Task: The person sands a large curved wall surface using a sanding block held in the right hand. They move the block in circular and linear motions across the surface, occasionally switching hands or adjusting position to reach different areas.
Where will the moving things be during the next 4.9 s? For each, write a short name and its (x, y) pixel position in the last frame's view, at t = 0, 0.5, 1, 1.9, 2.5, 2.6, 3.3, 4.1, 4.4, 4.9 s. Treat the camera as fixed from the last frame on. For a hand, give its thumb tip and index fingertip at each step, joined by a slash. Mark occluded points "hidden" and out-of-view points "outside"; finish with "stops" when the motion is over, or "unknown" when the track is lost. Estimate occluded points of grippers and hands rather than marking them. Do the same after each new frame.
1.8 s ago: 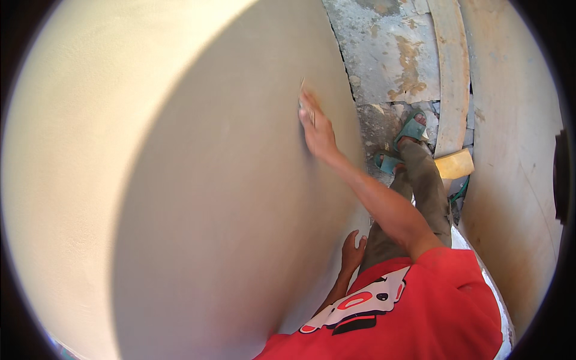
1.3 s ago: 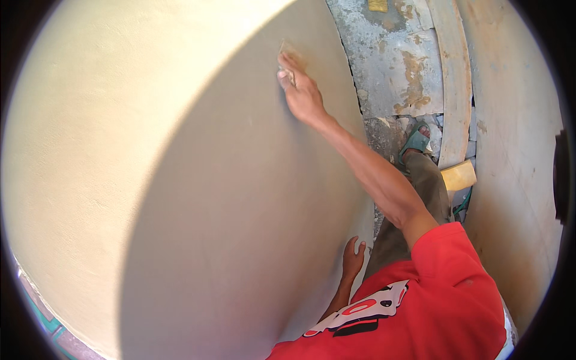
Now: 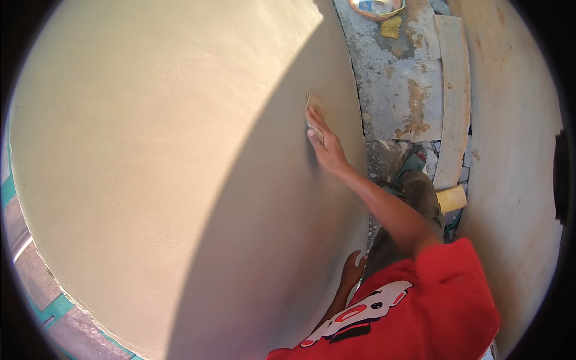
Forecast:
folded paper sanding pad: (314, 112) (346, 86) (311, 120) (325, 94) (384, 221) (385, 220) (381, 124) (336, 132) (326, 131) (318, 126)
left hand: (365, 256)/(359, 250) (366, 247)/(358, 238) (358, 263)/(351, 254) (366, 267)/(360, 257) (372, 228)/(382, 218) (373, 226)/(381, 217) (398, 125)/(388, 127) (334, 121)/(335, 137) (318, 138)/(322, 131) (305, 124)/(321, 135)
right hand: (309, 128)/(307, 112) (340, 84)/(340, 76) (304, 134)/(304, 117) (320, 102)/(315, 84) (396, 221)/(386, 214) (397, 220)/(387, 213) (398, 118)/(397, 121) (383, 13)/(384, 14) outside unknown

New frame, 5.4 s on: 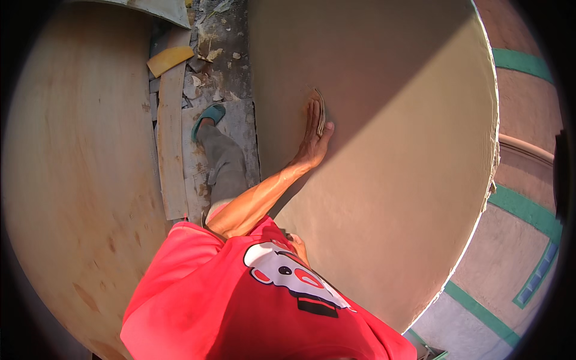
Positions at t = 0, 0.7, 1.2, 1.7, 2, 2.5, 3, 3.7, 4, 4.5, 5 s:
folded paper sanding pad: (319, 110) (373, 125) (359, 169) (358, 58) (374, 58) (381, 120) (388, 34) (372, 74) (366, 76) (355, 49) (368, 67)
left hand: (328, 124)/(311, 103) (382, 171)/(370, 114) (364, 207)/(362, 159) (376, 97)/(353, 57) (393, 93)/(372, 51) (385, 162)/(386, 104) (418, 75)/(387, 26) (391, 111)/(369, 63) (385, 93)/(357, 63) (379, 60)/(347, 47) (388, 86)/(364, 54)

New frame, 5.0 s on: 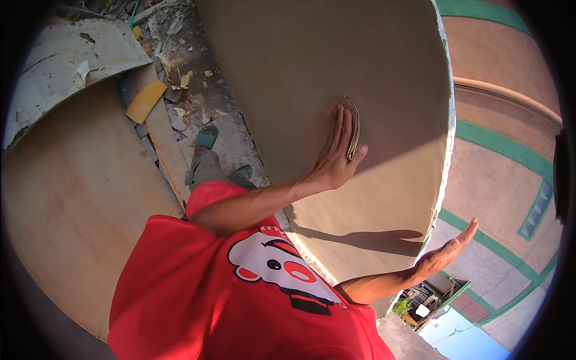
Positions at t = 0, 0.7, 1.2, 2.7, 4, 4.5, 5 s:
folded paper sanding pad: (350, 124) (340, 93) (382, 164) (309, 117) (369, 113) (236, 79) (157, 143)
left hand: (367, 144)/(344, 106) (360, 127)/(335, 87) (389, 193)/(379, 147) (333, 133)/(309, 108) (385, 160)/(368, 113) (229, 77)/(228, 71) (160, 143)/(162, 144)
right hand: (460, 241)/(477, 221) (302, 209)/(295, 204) (301, 203)/(299, 198) (299, 201)/(298, 195) (297, 197)/(296, 190) (326, 210)/(333, 192) (372, 152)/(398, 124)

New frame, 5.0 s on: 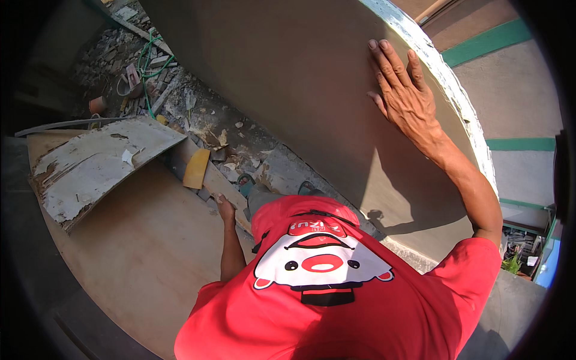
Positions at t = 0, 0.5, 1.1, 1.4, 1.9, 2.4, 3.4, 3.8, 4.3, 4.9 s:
folded paper sanding pad: (216, 194) (207, 178) (276, 124) (336, 122) (293, 106) (303, 90) (334, 113) (348, 114) (349, 96) (347, 119)
left hand: (218, 193)/(222, 194) (207, 175)/(210, 179) (286, 128)/(273, 120) (345, 122)/(324, 114) (306, 102)/(290, 100) (306, 92)/(289, 87) (341, 112)/(318, 101) (360, 117)/(333, 103) (381, 116)/(349, 95) (363, 133)/(341, 113)
right hand: (372, 96)/(365, 55) (357, 94)/(341, 57) (333, 184)/(328, 165) (355, 197)/(358, 186) (361, 200)/(361, 190) (360, 198)/(360, 194) (362, 193)/(363, 188) (363, 197)/(363, 192) (365, 193)/(364, 188) (360, 192)/(358, 186)

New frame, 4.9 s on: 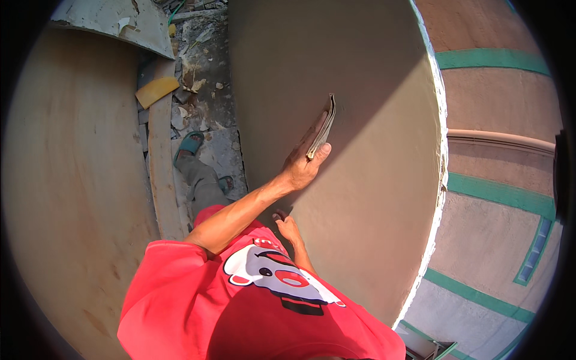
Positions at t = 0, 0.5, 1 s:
folded paper sanding pad: (324, 126) (271, 135) (266, 140)
left hand: (329, 146)/(321, 119) (246, 128)/(270, 123) (257, 148)/(265, 136)
right hand: (275, 215)/(277, 210) (305, 156)/(289, 145) (290, 145)/(286, 144)

